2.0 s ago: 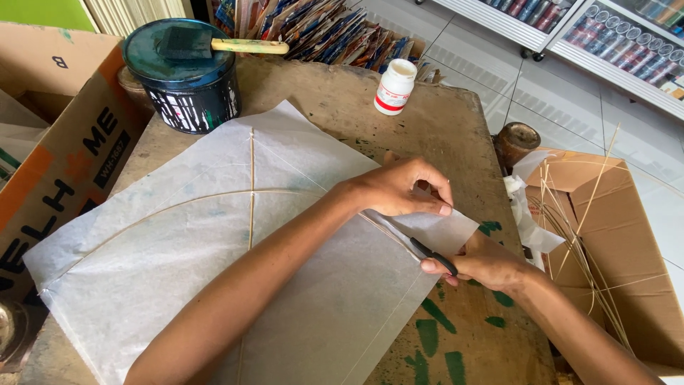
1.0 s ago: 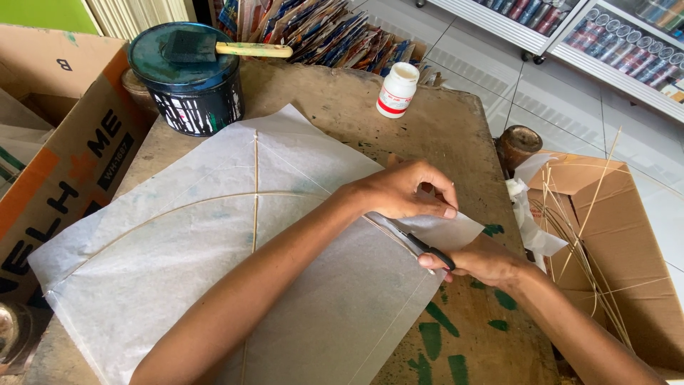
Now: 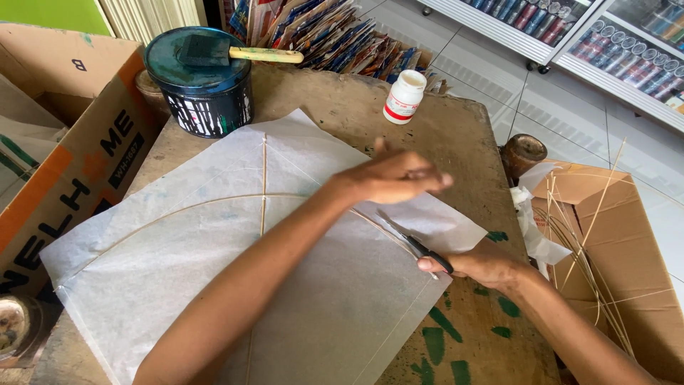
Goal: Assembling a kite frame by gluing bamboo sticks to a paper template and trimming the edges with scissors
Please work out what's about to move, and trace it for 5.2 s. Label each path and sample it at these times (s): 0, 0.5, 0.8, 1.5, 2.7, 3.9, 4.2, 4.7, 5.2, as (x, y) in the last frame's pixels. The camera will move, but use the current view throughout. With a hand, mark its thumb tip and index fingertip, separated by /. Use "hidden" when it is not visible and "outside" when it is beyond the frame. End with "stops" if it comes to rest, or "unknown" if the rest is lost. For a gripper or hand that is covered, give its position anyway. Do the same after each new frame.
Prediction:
black-handled scissors: (416, 244) (415, 243) (413, 239) (409, 237) (404, 230) (391, 219) (390, 219) (385, 217) (382, 214)
left hand: (445, 184)/(432, 194) (390, 151)/(364, 162) (391, 151)/(364, 161) (392, 151)/(364, 160) (391, 150)/(364, 158) stops
right hand: (417, 264)/(436, 265) (420, 262)/(438, 263) (416, 259)/(435, 259) (414, 256)/(432, 256) (406, 248)/(425, 249) (380, 236)/(403, 232) (379, 234)/(401, 232) (377, 232)/(400, 232) (375, 230)/(399, 232)

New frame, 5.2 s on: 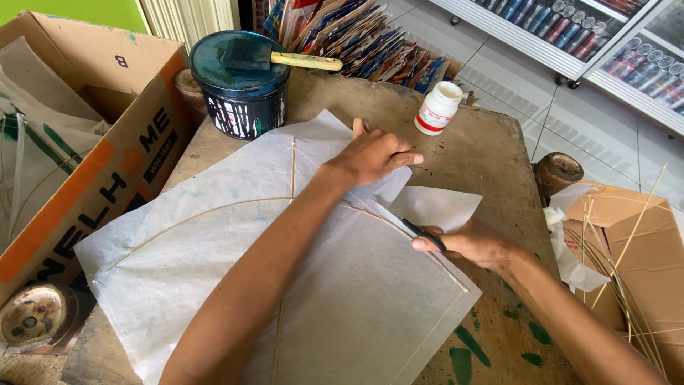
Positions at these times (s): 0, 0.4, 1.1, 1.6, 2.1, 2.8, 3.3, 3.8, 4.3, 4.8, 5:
black-handled scissors: (411, 227) (408, 224) (403, 221) (399, 219) (405, 225) (391, 208) (390, 208) (386, 204) (382, 202) (376, 196) (376, 196)
left hand: (421, 158)/(393, 168) (421, 157)/(394, 167) (420, 157)/(394, 167) (419, 149)/(390, 166) (389, 122)/(359, 137) (388, 122)/(359, 133) stops
right hand: (405, 243)/(428, 247) (403, 240)/(428, 246) (400, 238)/(425, 246) (403, 238)/(424, 245) (406, 244)/(431, 251) (393, 227)/(421, 233) (393, 226)/(417, 232) (383, 222)/(407, 229) (384, 219)/(405, 226) (380, 215)/(400, 221) (381, 214)/(398, 218)

